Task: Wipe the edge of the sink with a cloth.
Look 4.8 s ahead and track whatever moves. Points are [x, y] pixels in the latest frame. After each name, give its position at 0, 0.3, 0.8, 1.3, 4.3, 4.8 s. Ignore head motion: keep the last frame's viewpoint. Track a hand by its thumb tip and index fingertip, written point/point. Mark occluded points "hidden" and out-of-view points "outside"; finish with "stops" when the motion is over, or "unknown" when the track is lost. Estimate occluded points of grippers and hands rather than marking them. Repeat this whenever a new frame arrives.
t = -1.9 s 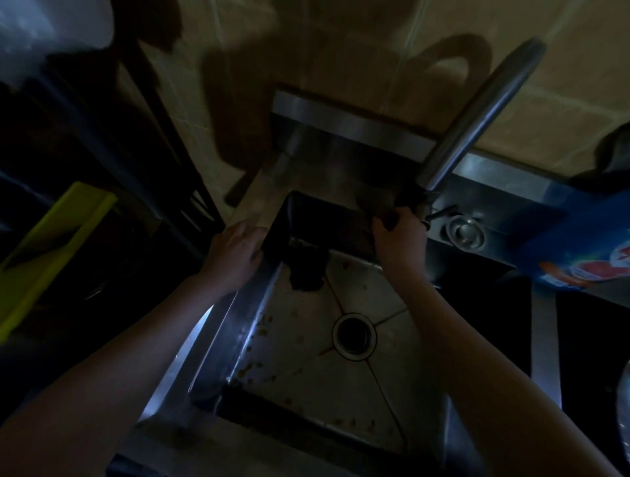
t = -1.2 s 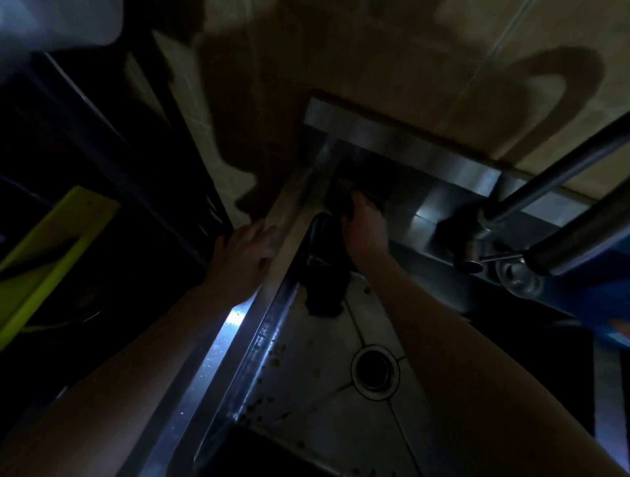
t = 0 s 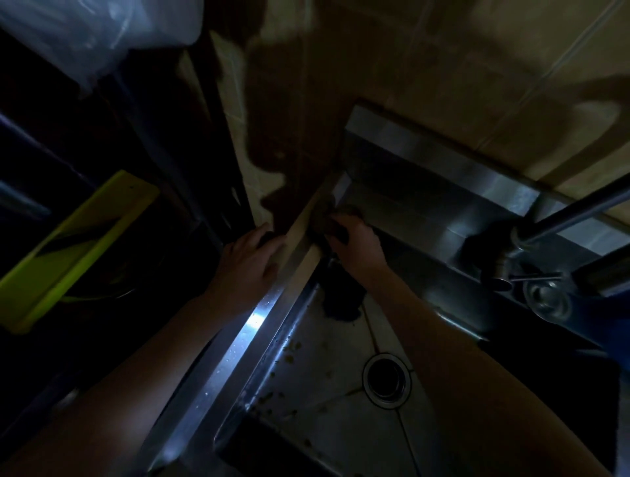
dark grey cloth: [333, 221] [302, 270] [313, 256] [285, 331] [309, 304] [290, 367]
left hand: [276, 261]/[285, 232] [270, 279]/[275, 246] [242, 312]/[250, 284] [246, 325]/[256, 290] [268, 318]/[278, 278] [267, 337]/[279, 302]
right hand: [328, 234]/[327, 217] [303, 297]/[294, 271] [316, 276]/[317, 255] [281, 350]/[285, 335] [294, 317]/[299, 311] unknown

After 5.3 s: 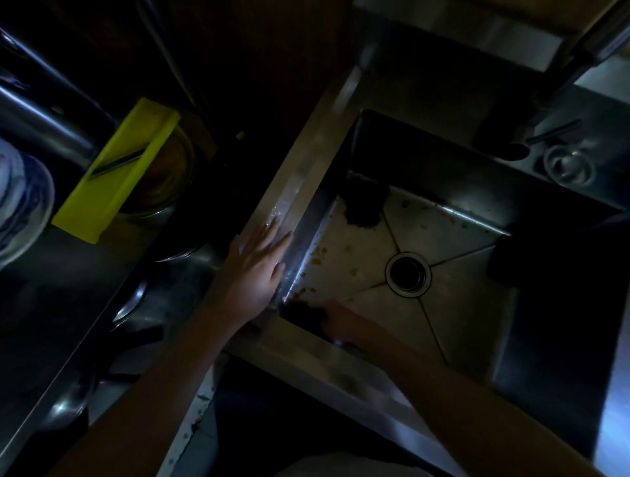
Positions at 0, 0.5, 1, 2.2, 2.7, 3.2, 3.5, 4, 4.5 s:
dark grey cloth: [303, 315] [419, 369] [356, 338] [456, 386] [338, 328] [466, 394] [385, 352] [456, 388] [439, 379]
left hand: [282, 263]/[290, 231] [300, 291]/[310, 259] [338, 346]/[340, 312] [351, 356]/[358, 355] [341, 365]/[354, 354] [354, 361]/[358, 355] [350, 351]/[355, 353] [376, 353]/[382, 349] [424, 377]/[424, 376]
right hand: [317, 318]/[308, 311] [413, 367]/[410, 363] [361, 346]/[361, 355] [464, 389]/[462, 375] [344, 338]/[340, 328] [479, 399]/[475, 412] [400, 363]/[390, 361] [454, 388]/[455, 380] [450, 384]/[436, 380]

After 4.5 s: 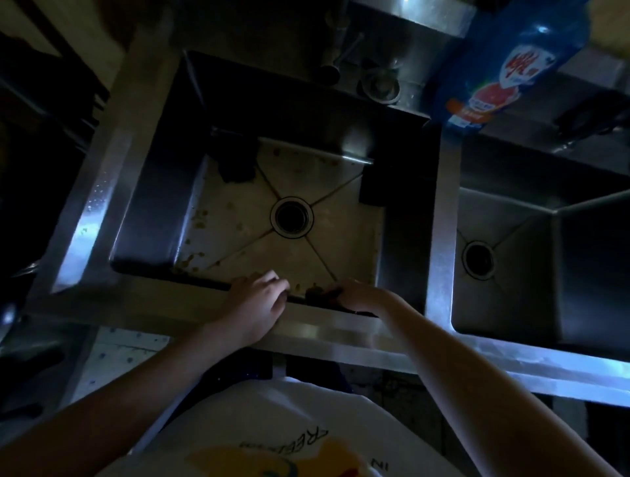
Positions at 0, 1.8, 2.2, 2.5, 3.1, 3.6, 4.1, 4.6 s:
dark grey cloth: [321, 295] hidden [385, 260] [376, 294] [393, 231] [394, 231] [363, 297] [259, 281]
left hand: [286, 290]/[290, 290] [343, 314]/[345, 307] [345, 314]/[347, 308] [341, 313]/[346, 310] [341, 310]/[348, 309] [306, 289]/[311, 281] [218, 219]/[226, 213] [187, 200]/[197, 194]

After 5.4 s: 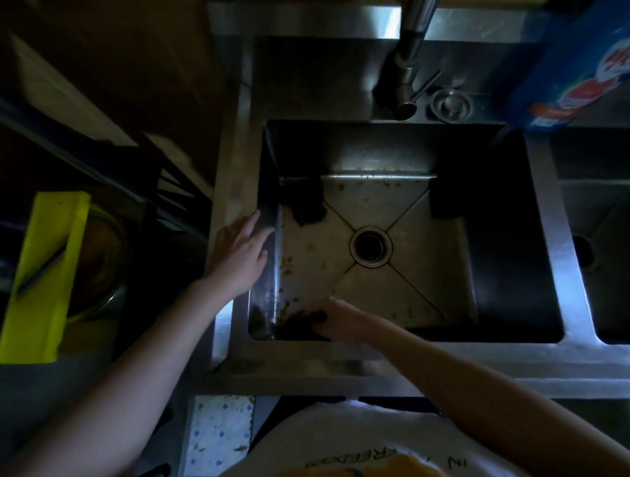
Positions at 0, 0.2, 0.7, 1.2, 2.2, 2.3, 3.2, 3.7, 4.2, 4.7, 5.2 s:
dark grey cloth: [301, 322] [273, 321] [297, 264] [327, 168] [344, 148] [387, 145] [433, 154] [429, 156] [426, 158] [331, 158] [403, 178]
left hand: [265, 246]/[270, 223] [259, 223]/[263, 193] [271, 164]/[273, 131] [277, 135]/[290, 105] [279, 139]/[289, 104] [290, 139]/[299, 101] [329, 137]/[345, 117] unknown
right hand: [309, 322]/[307, 321] [283, 323]/[278, 320] [308, 275]/[303, 271] [329, 165]/[328, 165] [334, 156]/[342, 150] [375, 157]/[387, 150] [428, 160]/[433, 161] unknown

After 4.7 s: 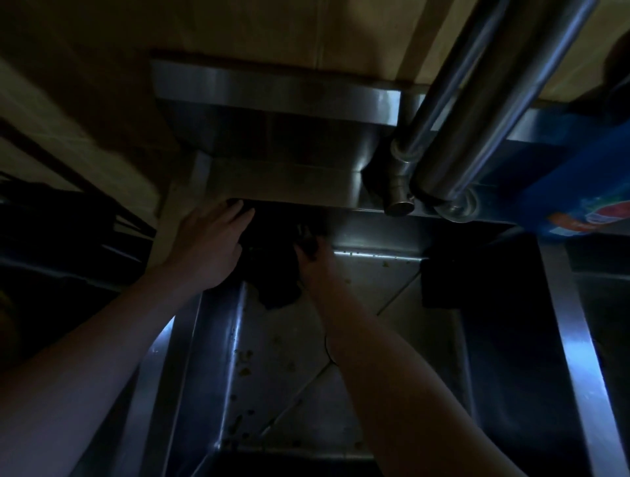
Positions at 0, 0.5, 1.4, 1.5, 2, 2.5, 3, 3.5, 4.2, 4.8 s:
dark grey cloth: [308, 239] [392, 261] [320, 261] [315, 260] [362, 273] [366, 264] [352, 271] [380, 269] [349, 298] [301, 342]
left hand: [235, 243]/[251, 205] [229, 226]/[242, 186] [233, 225]/[243, 189] [234, 226]/[245, 188] [233, 227]/[244, 188] [237, 226]/[242, 187] [312, 234]/[326, 194] [316, 239]/[328, 193] [264, 274]/[275, 230] [191, 321]/[195, 274]
right hand: [295, 247]/[304, 240] [379, 272]/[383, 260] [315, 285]/[308, 263] [305, 278]/[302, 256] [357, 293]/[359, 270] [361, 290]/[358, 264] [353, 291]/[346, 270] [385, 289]/[385, 268] [354, 322]/[341, 298] [317, 356]/[298, 342]

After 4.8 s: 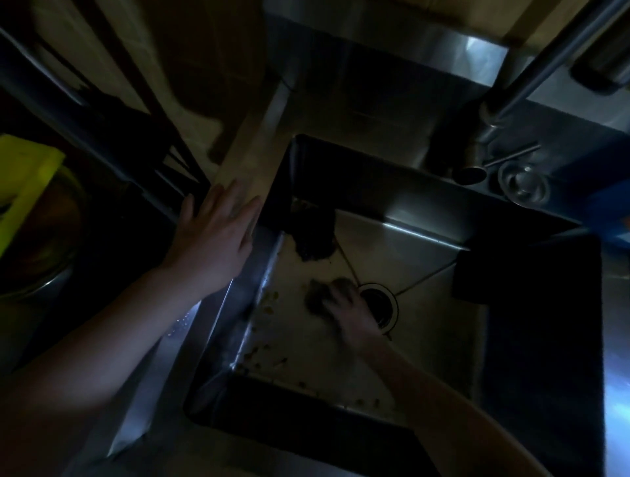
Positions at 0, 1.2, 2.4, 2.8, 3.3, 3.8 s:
dark grey cloth: [327, 296] [302, 245] [279, 288] [287, 269] [284, 291] [337, 263]
left hand: [247, 235]/[258, 194] [237, 241]/[246, 211] [214, 262]/[222, 217] [209, 266]/[215, 220] stops
right hand: [339, 312]/[323, 296] [300, 264]/[292, 240] [266, 301]/[265, 291] [286, 283]/[281, 263] [279, 308]/[265, 294] [341, 279]/[338, 262]

